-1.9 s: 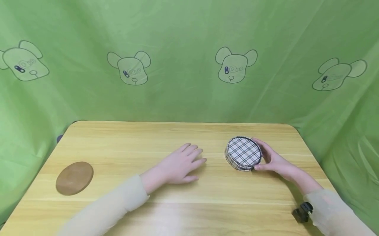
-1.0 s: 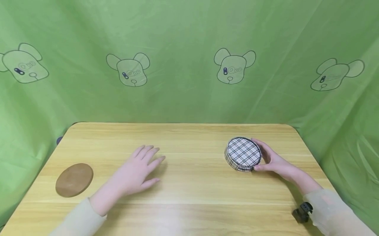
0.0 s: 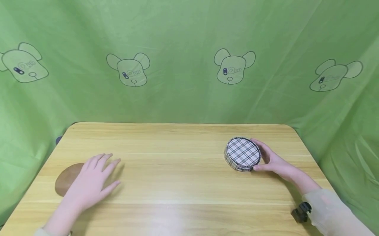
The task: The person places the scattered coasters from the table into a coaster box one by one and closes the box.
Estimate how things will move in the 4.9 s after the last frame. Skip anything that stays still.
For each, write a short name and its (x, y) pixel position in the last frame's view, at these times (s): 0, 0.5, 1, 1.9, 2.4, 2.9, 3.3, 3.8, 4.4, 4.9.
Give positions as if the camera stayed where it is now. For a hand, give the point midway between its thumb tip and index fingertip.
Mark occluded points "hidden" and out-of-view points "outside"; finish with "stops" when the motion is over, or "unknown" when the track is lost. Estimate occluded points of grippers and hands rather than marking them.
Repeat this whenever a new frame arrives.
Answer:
round brown coaster: (71, 179) (71, 179) (71, 179) (71, 179) (76, 179) (76, 178) (82, 175) (97, 169) (115, 163) (130, 157)
left hand: (131, 169) (118, 171) (109, 172) (97, 174) (98, 174) (97, 174) (102, 171) (115, 166) (133, 161) (146, 157)

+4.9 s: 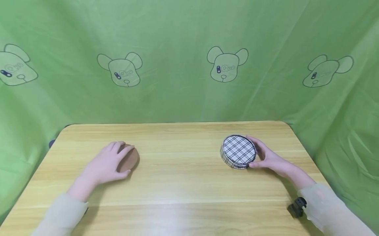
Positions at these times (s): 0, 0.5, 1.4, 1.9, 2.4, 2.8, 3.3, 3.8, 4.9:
round brown coaster: (124, 159) (137, 155) (161, 150) (177, 149) (193, 149) (206, 150) (220, 149) (232, 147) (241, 149)
left hand: (142, 158) (155, 155) (178, 151) (194, 150) (209, 151) (222, 152) (234, 152) (247, 150) (256, 151)

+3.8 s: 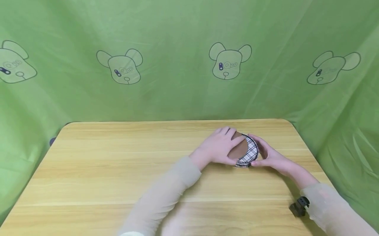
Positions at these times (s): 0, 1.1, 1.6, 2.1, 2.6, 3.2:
round brown coaster: (234, 146) (243, 147) stops
left hand: (249, 148) (259, 149) (259, 149) (252, 151) (239, 150) (214, 154)

